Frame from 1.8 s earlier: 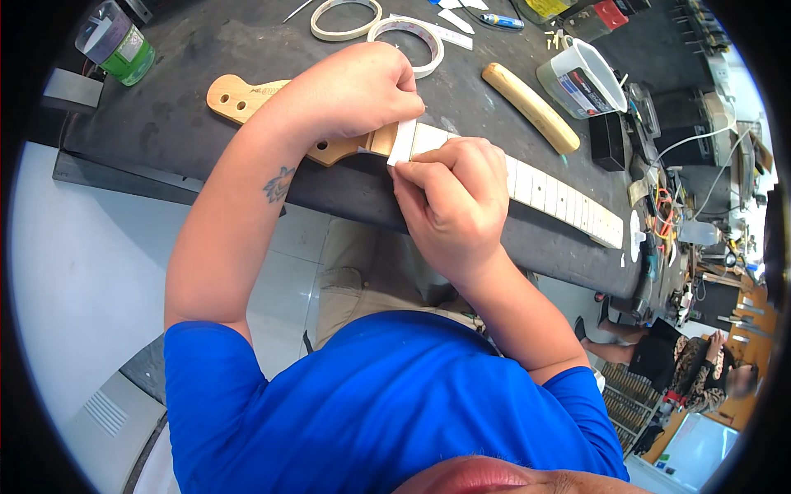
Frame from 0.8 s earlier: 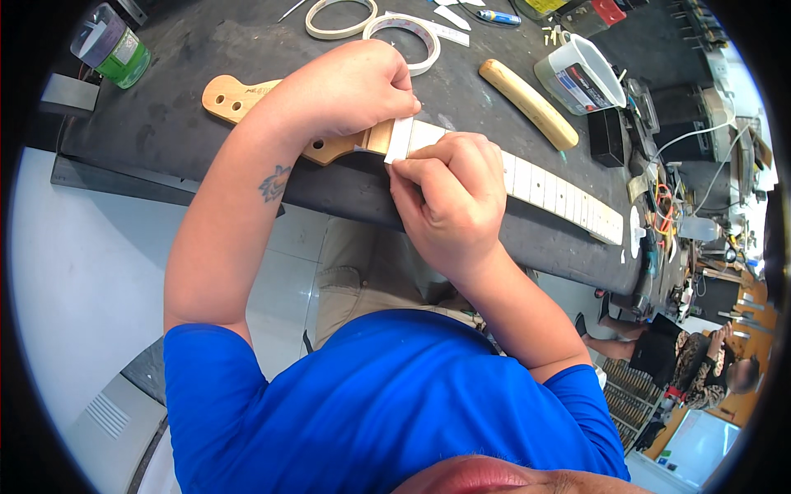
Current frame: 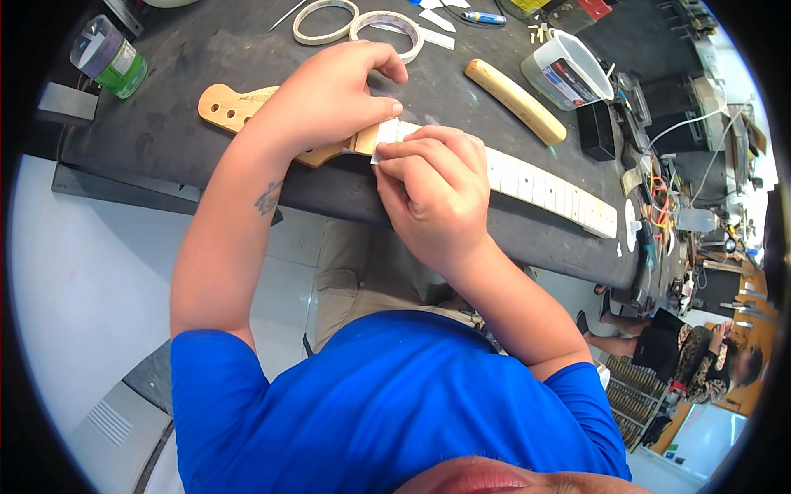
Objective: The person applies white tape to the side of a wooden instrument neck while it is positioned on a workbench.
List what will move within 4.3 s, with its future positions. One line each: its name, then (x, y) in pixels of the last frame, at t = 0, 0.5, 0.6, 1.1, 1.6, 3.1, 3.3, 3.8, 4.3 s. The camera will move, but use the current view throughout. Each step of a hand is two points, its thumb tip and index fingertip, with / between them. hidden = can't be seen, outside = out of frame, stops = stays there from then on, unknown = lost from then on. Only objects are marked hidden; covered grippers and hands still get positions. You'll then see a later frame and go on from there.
wooden guitar neck: (410, 132) (489, 173) (488, 171) (503, 189) (509, 194) (427, 134) (437, 124) (416, 103) (451, 125)
strip of white tape: (386, 136) (380, 146) (382, 138) (391, 140) (392, 132) (391, 121) (392, 107) (398, 81) (395, 112)
left hand: (396, 102)/(389, 99) (394, 118)/(374, 120) (397, 112)/(377, 111) (400, 134)/(379, 122) (388, 154)/(376, 119) (374, 142)/(400, 113) (374, 122)/(394, 102) (393, 88)/(388, 78) (371, 132)/(388, 104)
right hand: (388, 169)/(389, 166) (382, 173)/(385, 174) (387, 167)/(390, 168) (391, 159)/(392, 161) (398, 176)/(398, 173) (429, 151)/(433, 125) (433, 137)/(438, 113) (417, 100)/(418, 90) (419, 133)/(427, 103)

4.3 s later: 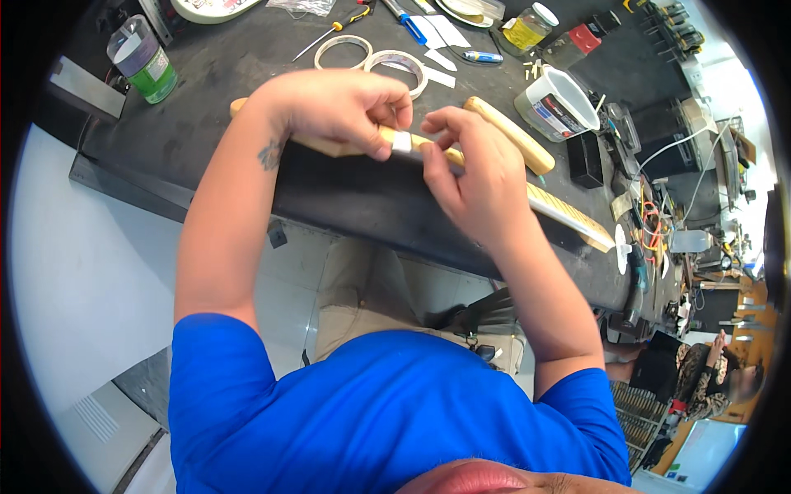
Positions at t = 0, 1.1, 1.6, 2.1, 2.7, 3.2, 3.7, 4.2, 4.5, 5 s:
wooden guitar neck: (450, 153) (487, 185) (418, 162) (424, 166) (478, 181) (473, 172) (477, 160) (478, 172) stops
wide white tape roll: (397, 73) (397, 73) (397, 73) (397, 73) (397, 73) (397, 73) (397, 73) (397, 73) (400, 64) (526, 76)
strip of white tape: (402, 141) (394, 167) (391, 168) (390, 168) (389, 158) (393, 153) (396, 148) stops
left hand: (380, 158)/(396, 134) (392, 153)/(374, 149) (391, 154)/(372, 152) (388, 167)/(375, 154) (357, 169)/(351, 141) (327, 159)/(344, 119) (334, 154)/(347, 115) (362, 110)/(376, 89) (378, 81)/(389, 71) (504, 101)/(511, 90)
right hand: (422, 160)/(430, 134) (398, 191)/(404, 183) (396, 189)/(397, 180) (409, 196)/(410, 192) (381, 195)/(404, 188) (354, 187)/(375, 182) (375, 219)/(390, 210) (548, 194)/(556, 198) (541, 188)/(547, 189) (538, 101)/(544, 96)

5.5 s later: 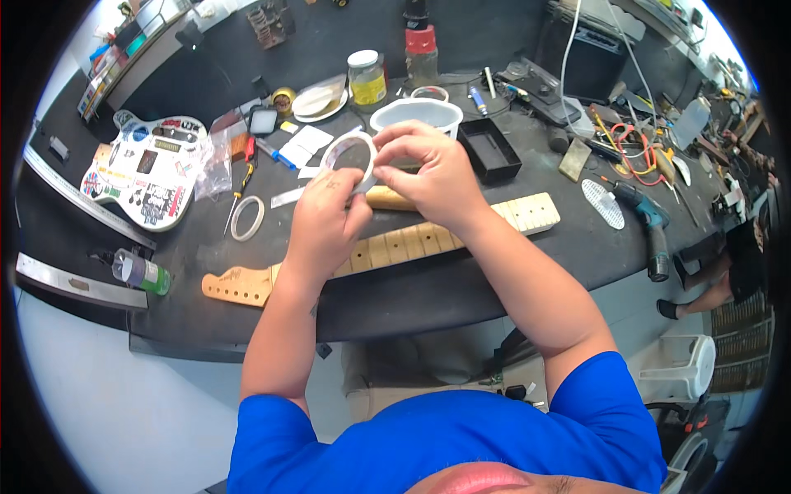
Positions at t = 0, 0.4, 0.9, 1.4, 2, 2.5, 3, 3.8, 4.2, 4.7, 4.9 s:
wide white tape roll: (350, 163) (355, 165) (359, 166) (371, 170) (338, 168) (323, 162) (349, 156) (328, 179) (316, 193) stops
strip of white tape: hidden hidden hidden hidden hidden hidden hidden (381, 179) (300, 225) (288, 275) (290, 263)
right hand: (376, 173)/(376, 166) (381, 174)/(386, 167) (386, 171)/(388, 162) (395, 161)/(397, 153) (375, 167)/(376, 151) (379, 172)/(383, 162) (374, 183)/(377, 168) (422, 149)/(379, 152) (365, 203)/(348, 181) (299, 290)/(286, 275) (299, 283)/(291, 280)

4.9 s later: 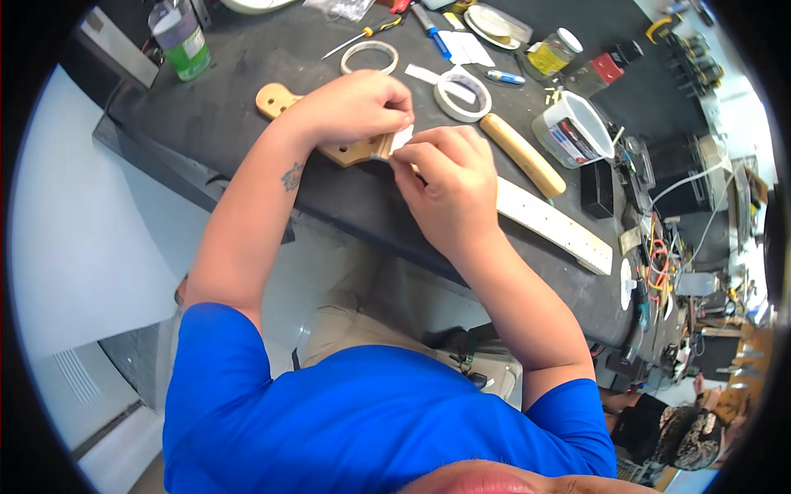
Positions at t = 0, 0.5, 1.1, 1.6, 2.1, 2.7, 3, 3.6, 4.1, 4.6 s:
strip of white tape: (402, 138) (396, 148) (394, 149) (393, 148) (392, 150) (389, 154) (387, 153) (390, 151) (389, 150) (391, 135)
left hand: (406, 122)/(403, 123) (399, 123)/(399, 129) (399, 124)/(394, 128) (398, 124)/(393, 127) (395, 126)/(391, 127) (401, 135)/(386, 140) (406, 132)/(385, 138) (390, 155)/(386, 143) (371, 171)/(383, 148) (374, 163)/(392, 140)
right hand: (400, 165)/(405, 157) (397, 173)/(398, 168) (397, 176)/(398, 170) (396, 177)/(396, 170) (396, 179)/(395, 170) (394, 177)/(395, 170) (396, 173)/(392, 163) (401, 179)/(401, 175) (434, 159)/(447, 149) (512, 111)/(522, 109)

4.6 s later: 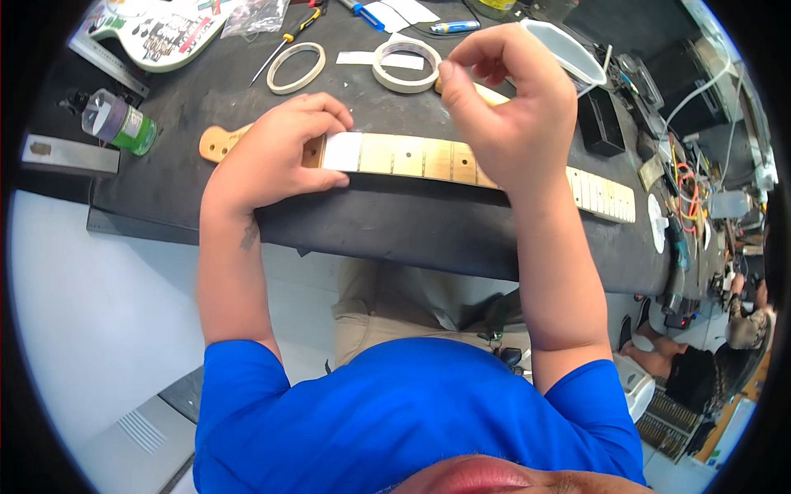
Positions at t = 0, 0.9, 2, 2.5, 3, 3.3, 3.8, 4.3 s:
wide white tape roll: (407, 65) (406, 45) (448, 52) (436, 54) (410, 40) (400, 18) (434, 37) (370, 57)
strip of white tape: hidden hidden hidden hidden (450, 51) (443, 57) (459, 69) (428, 74)
left hand: (331, 171)/(341, 141) (367, 60)/(383, 50) (400, 72)/(422, 63) (407, 79)/(414, 70) (418, 54)/(407, 54) (413, 42)/(398, 52) (434, 56)/(427, 74) (381, 40)/(387, 44)
right hand: (450, 67)/(461, 60) (514, 41)/(518, 40) (487, 52)/(491, 46) (472, 52)/(474, 47) (476, 53)/(480, 60) (490, 45)/(498, 39) (447, 62)/(458, 53) (464, 53)/(433, 50)

